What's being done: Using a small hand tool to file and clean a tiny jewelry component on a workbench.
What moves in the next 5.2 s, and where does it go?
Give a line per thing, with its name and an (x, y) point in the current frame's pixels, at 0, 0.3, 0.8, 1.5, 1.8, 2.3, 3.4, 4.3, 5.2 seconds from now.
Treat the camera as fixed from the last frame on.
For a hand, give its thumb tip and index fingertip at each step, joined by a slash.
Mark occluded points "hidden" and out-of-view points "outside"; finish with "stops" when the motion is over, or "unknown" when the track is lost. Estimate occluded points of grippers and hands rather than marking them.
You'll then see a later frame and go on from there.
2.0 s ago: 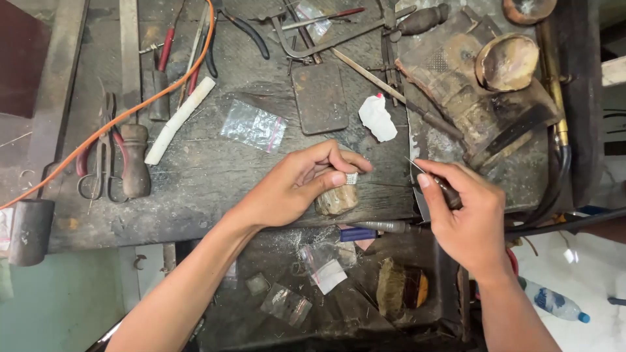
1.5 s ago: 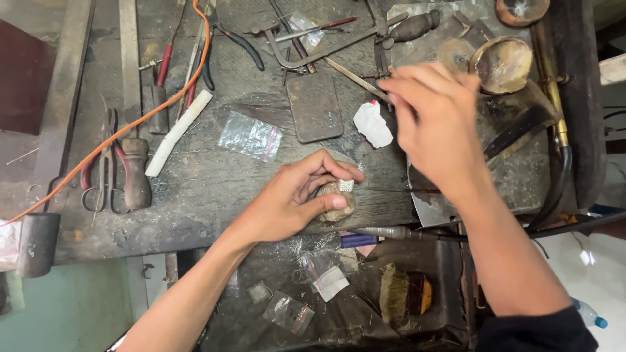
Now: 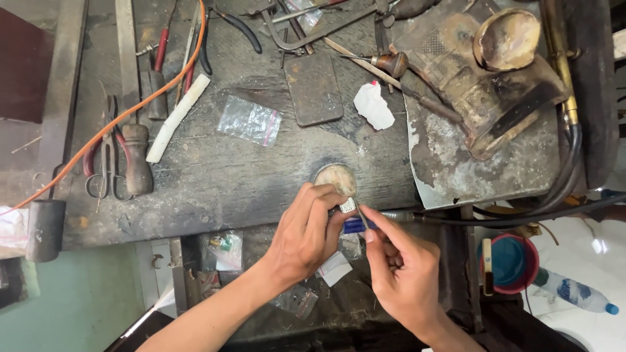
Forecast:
small silver jewelry piece: (347, 205) (346, 205) (346, 205) (346, 205) (346, 205) (346, 205) (347, 206) (347, 204) (355, 166)
thin needle file: (364, 220) (359, 217) (354, 215) (356, 217) (356, 216) (355, 214) (365, 219) (369, 215) (393, 158)
left hand: (349, 210)/(340, 200) (345, 209)/(338, 200) (342, 208)/(337, 201) (344, 208)/(338, 202) (342, 210)/(338, 202) (341, 208)/(337, 204) (345, 209)/(339, 202) (348, 208)/(339, 199) (359, 175)/(361, 160)
right hand: (369, 234)/(362, 209) (363, 237)/(361, 211) (364, 236)/(355, 216) (363, 239)/(356, 217) (362, 238)/(357, 217) (361, 236)/(357, 211) (365, 230)/(360, 207) (375, 232)/(370, 207) (402, 169)/(386, 146)

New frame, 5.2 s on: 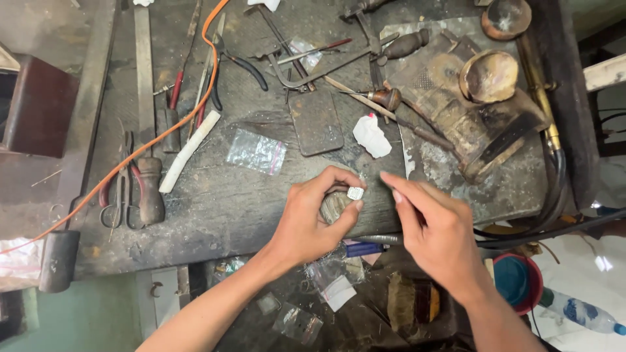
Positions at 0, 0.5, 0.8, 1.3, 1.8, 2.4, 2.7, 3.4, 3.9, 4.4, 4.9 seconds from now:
small silver jewelry piece: (355, 194) (355, 198) (355, 198) (338, 175) (339, 176) (339, 176) (339, 176) (339, 176) (340, 178) (341, 179) (345, 183)
thin needle file: (389, 187) (339, 131) (337, 134) (377, 181) (376, 180) (371, 179) (369, 179) (373, 182) stops
left hand: (359, 202)/(360, 188) (354, 206)/(359, 194) (354, 208)/(358, 192) (341, 185)/(342, 169) (343, 185)/(342, 169) (344, 186)/(342, 170) (344, 186)/(341, 171) (344, 187)/(342, 171) (346, 188)/(343, 173) (345, 188)/(343, 173) (350, 193)/(348, 173)
right hand: (398, 195)/(382, 175) (362, 144)/(341, 129) (357, 145)/(339, 135) (389, 195)/(375, 178) (389, 197)/(373, 178) (385, 194)/(371, 178) (383, 192)/(370, 176) (390, 199)/(376, 181) stops

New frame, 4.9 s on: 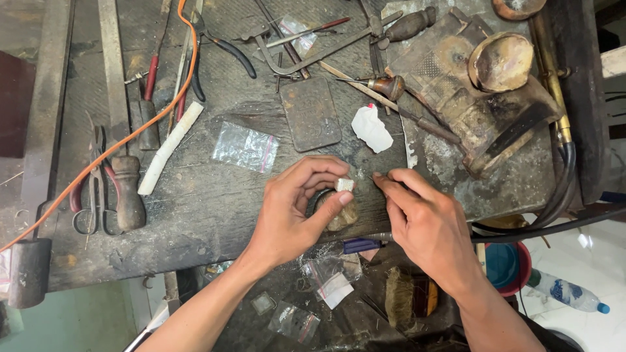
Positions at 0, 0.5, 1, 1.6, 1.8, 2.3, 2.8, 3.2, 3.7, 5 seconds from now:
small silver jewelry piece: (344, 185) (357, 200) stops
thin needle file: (376, 180) (377, 180) (377, 179) (389, 201) (381, 205) (371, 205) stops
left hand: (349, 195)/(347, 173) (359, 210)/(365, 193) (358, 209)/(365, 193) (360, 211)/(367, 197) (360, 211)/(366, 198) (364, 212)/(366, 196) (363, 210)/(362, 198) stops
right hand: (391, 197)/(376, 177) (393, 198)/(379, 176) (392, 195)/(378, 176) (404, 212)/(395, 194) (396, 218)/(383, 199) (388, 223)/(374, 200) (387, 221)/(372, 199) (387, 217)/(370, 200) (385, 220)/(372, 201) (386, 212)/(370, 199)

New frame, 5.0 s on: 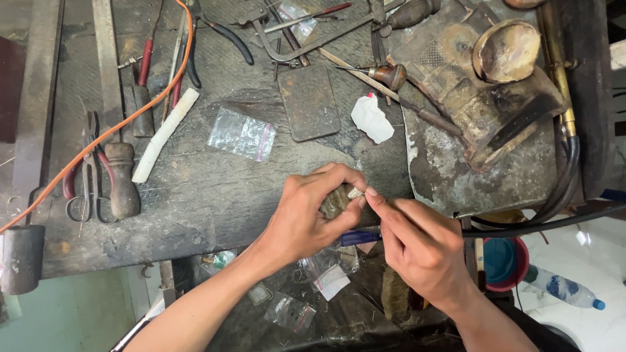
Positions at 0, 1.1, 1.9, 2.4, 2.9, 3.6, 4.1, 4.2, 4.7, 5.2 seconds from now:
thin needle file: (368, 197) (367, 196) (367, 196) (366, 195) (366, 196) (374, 194) (366, 195) (366, 194) (365, 195) (372, 166)
right hand: (385, 204)/(369, 191) (385, 204)/(363, 211) (386, 203)/(364, 206) (383, 203)/(368, 216) (384, 206)/(367, 216) (390, 211)/(376, 192) (382, 212)/(367, 191) (384, 214)/(367, 192) (379, 218)/(364, 195) (395, 185)/(380, 162)

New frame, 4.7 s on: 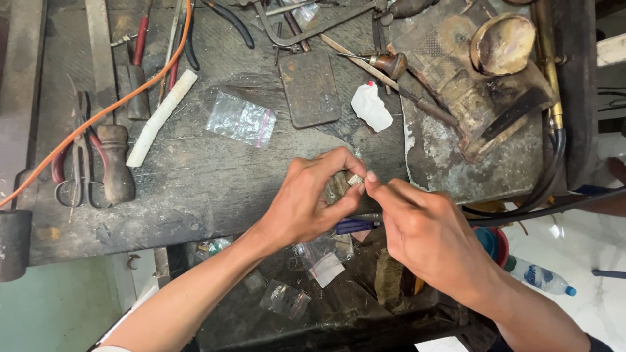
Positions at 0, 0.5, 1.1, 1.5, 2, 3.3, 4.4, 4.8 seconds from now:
small silver jewelry piece: (355, 180) (356, 180) (355, 179) (356, 179) (333, 151) (334, 152) (359, 178) (359, 179)
thin needle file: (366, 182) (373, 153) (324, 94) (349, 106) (369, 153) (375, 156) (380, 161) (373, 183)
left hand: (358, 186)/(361, 179) (361, 188)/(361, 178) (360, 191)/(357, 177) (359, 189)/(360, 174) (339, 161)/(338, 143) (340, 162)/(339, 145) (361, 188)/(366, 173) (360, 188)/(367, 175)
right hand: (380, 204)/(366, 181) (395, 172)/(381, 149) (355, 106)/(328, 93) (378, 124)/(352, 104) (389, 170)/(371, 151) (391, 170)/(376, 151) (396, 171)/(385, 156) (387, 194)/(378, 176)

